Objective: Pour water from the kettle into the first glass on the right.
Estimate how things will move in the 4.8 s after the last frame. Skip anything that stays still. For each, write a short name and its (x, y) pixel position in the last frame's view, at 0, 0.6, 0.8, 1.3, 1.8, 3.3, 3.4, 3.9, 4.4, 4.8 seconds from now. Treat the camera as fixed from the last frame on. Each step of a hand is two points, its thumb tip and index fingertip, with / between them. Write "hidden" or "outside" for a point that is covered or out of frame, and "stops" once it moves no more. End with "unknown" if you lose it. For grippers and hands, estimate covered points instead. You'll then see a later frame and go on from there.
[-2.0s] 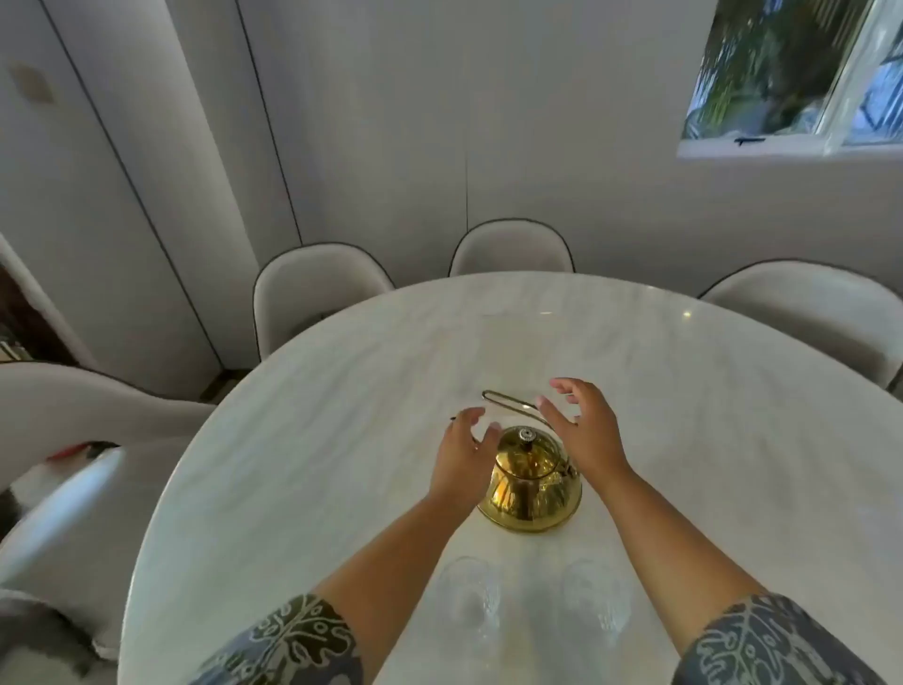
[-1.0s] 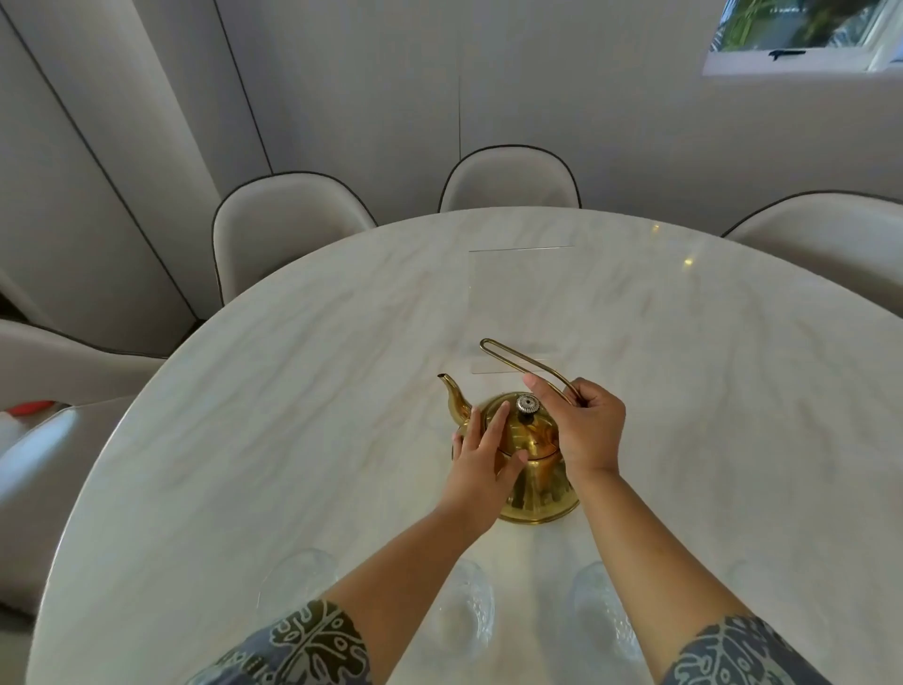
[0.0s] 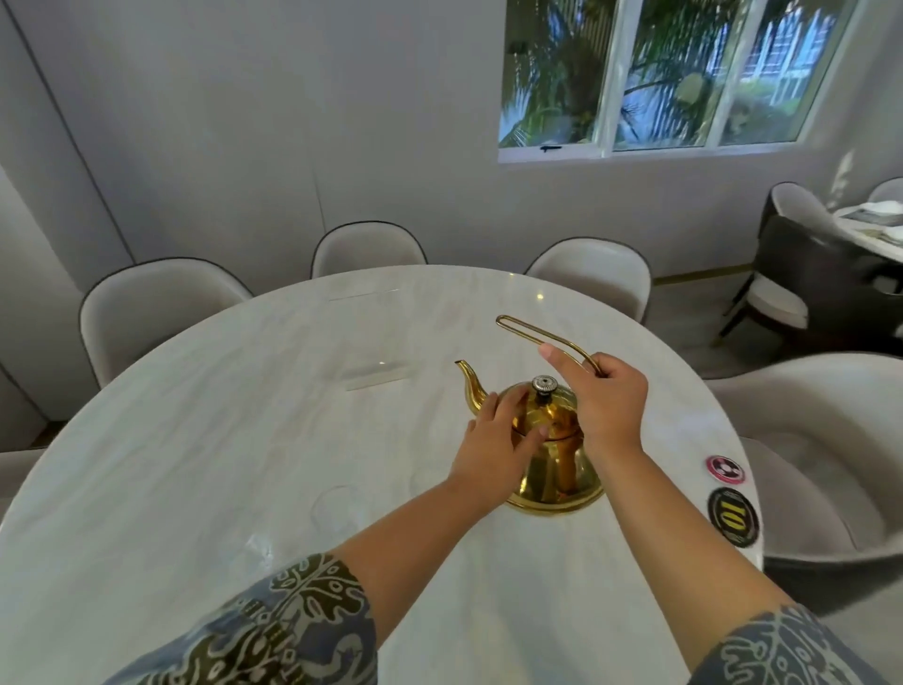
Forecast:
golden kettle: (550, 448) (623, 510) (622, 511) (624, 508) (624, 497) (635, 478) (635, 477) (638, 470) (640, 469) (630, 492)
left hand: (546, 421)/(527, 381) (619, 485)/(598, 443) (614, 488)/(594, 452) (611, 482)/(591, 453) (603, 472)/(583, 447) (600, 455)/(582, 434) (599, 454)/(581, 432) (601, 449)/(583, 426) (602, 449)/(584, 425) (615, 465)/(590, 438)
right hand: (545, 344)/(579, 387) (604, 408)/(635, 446) (590, 409)/(601, 409) (574, 409)/(584, 399) (556, 400)/(567, 393) (538, 389)/(551, 381) (537, 389)/(551, 381) (536, 385)/(549, 375) (536, 386)/(549, 375) (566, 391)/(578, 384)

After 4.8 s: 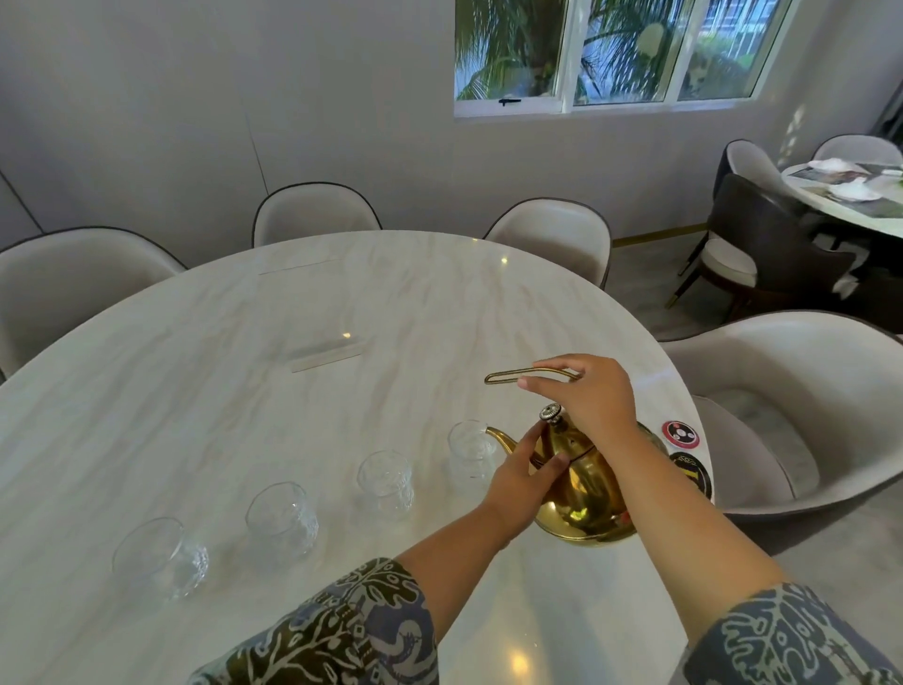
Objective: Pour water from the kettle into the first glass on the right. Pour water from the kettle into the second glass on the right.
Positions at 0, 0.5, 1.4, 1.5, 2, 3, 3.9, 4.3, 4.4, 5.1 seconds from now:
golden kettle: (586, 476) (591, 507) (496, 545) (490, 543) (475, 529) (477, 500) (486, 491) (486, 489) (486, 490) (482, 507)
left hand: (570, 447)/(546, 417) (593, 482)/(567, 433) (485, 507)/(474, 460) (472, 508)/(462, 461) (442, 498)/(436, 459) (434, 473)/(429, 441) (437, 472)/(429, 438) (433, 471)/(425, 435) (434, 471)/(424, 436) (443, 480)/(435, 444)
right hand: (519, 371)/(532, 361) (575, 405)/(588, 390) (455, 412)/(474, 397) (439, 412)/(457, 396) (389, 414)/(411, 396) (362, 403)/(385, 387) (359, 405)/(382, 385) (357, 404)/(382, 383) (357, 403)/(381, 382) (378, 401)/(401, 383)

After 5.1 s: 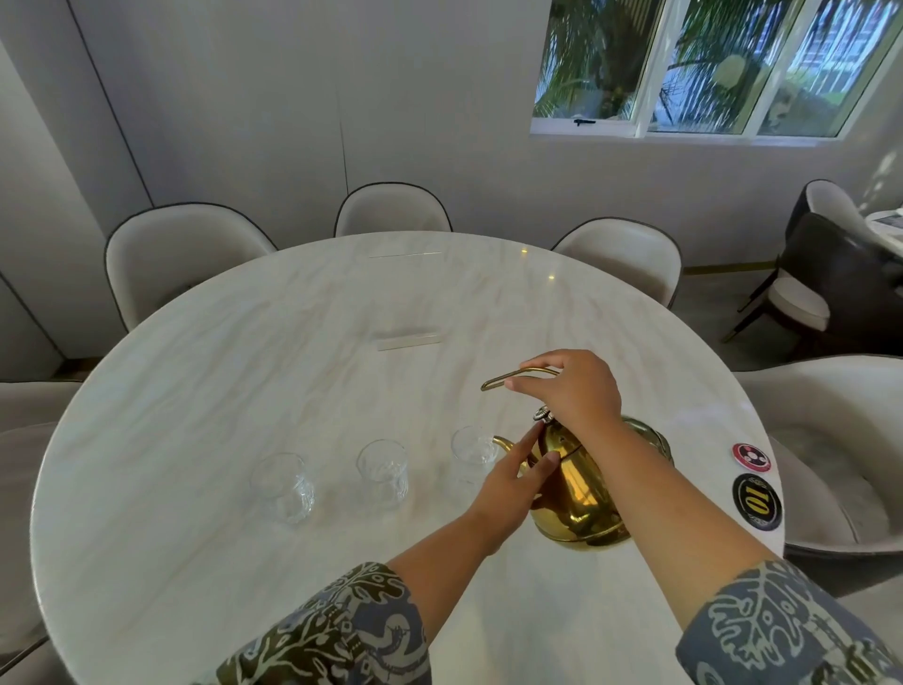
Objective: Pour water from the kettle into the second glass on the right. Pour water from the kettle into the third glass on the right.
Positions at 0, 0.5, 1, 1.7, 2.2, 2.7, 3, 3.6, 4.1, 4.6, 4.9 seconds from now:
golden kettle: (590, 476) (574, 506) (557, 514) (472, 512) (473, 492) (474, 479) (481, 472) (484, 459) (482, 450) stops
left hand: (557, 447)/(543, 419) (567, 475)/(556, 438) (545, 482)/(533, 437) (448, 480)/(441, 440) (435, 467)/(428, 435) (433, 457)/(424, 425) (436, 452)/(427, 422) (438, 442)/(427, 413) (433, 436)/(423, 408) stops
right hand: (505, 372)/(521, 361) (552, 390)/(565, 384) (531, 390)/(542, 378) (404, 393)/(423, 380) (377, 394)/(397, 379) (368, 391)/(387, 376) (369, 387)/(389, 372) (365, 385)/(385, 369) (357, 385)/(374, 366) stops

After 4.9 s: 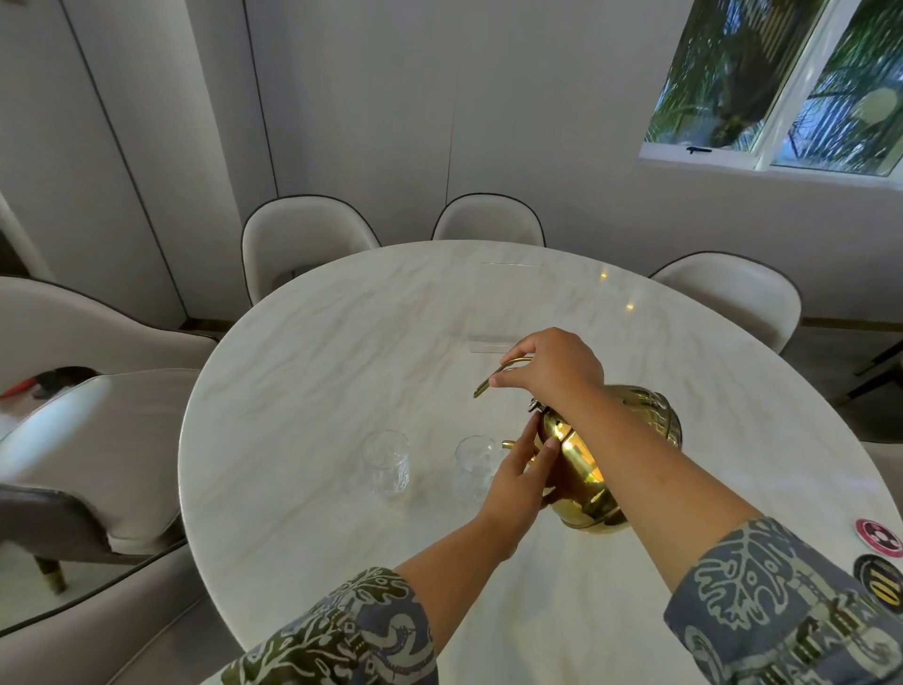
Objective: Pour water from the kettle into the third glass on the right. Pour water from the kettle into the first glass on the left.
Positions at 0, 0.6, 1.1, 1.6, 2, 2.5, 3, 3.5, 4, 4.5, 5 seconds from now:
golden kettle: (604, 456) (593, 490) (579, 511) (518, 494) (481, 480) (482, 459) (485, 449) (488, 438) (490, 429) (490, 423) (489, 417)
left hand: (557, 435)/(541, 409) (568, 456)/(555, 426) (571, 475)/(560, 436) (504, 460)/(493, 420) (456, 448)/(447, 415) (444, 435)/(435, 408) (442, 429)/(432, 403) (443, 421)/(431, 397) (445, 416)/(433, 393) (443, 412)/(431, 387) (441, 406)/(429, 383)
right hand: (486, 372)/(501, 357) (527, 375)/(543, 367) (557, 386)/(570, 379) (482, 371)/(496, 359) (411, 368)/(431, 356) (387, 367)/(406, 354) (379, 368)/(400, 353) (377, 366)/(397, 349) (374, 365)/(392, 349) (368, 364)/(387, 348) (364, 363)/(381, 346)

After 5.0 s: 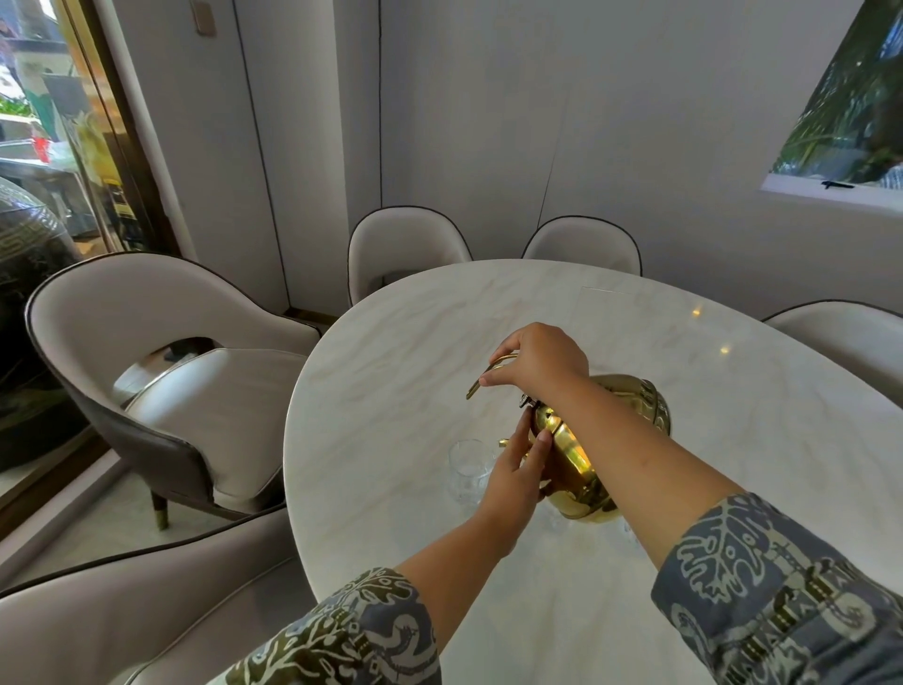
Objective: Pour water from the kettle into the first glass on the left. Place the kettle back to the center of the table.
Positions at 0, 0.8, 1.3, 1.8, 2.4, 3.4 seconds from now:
golden kettle: (597, 446) (598, 453) (589, 485) (610, 469) (657, 389) (619, 427)
left hand: (550, 427)/(535, 402) (553, 435)/(537, 408) (570, 450)/(555, 418) (603, 438)/(579, 398) (654, 375)/(628, 334) (618, 424)/(600, 388)
right hand: (477, 373)/(492, 359) (485, 371)/(501, 357) (535, 369)/(549, 360) (599, 349)/(607, 355) (663, 312)/(665, 321) (626, 378)/(630, 386)

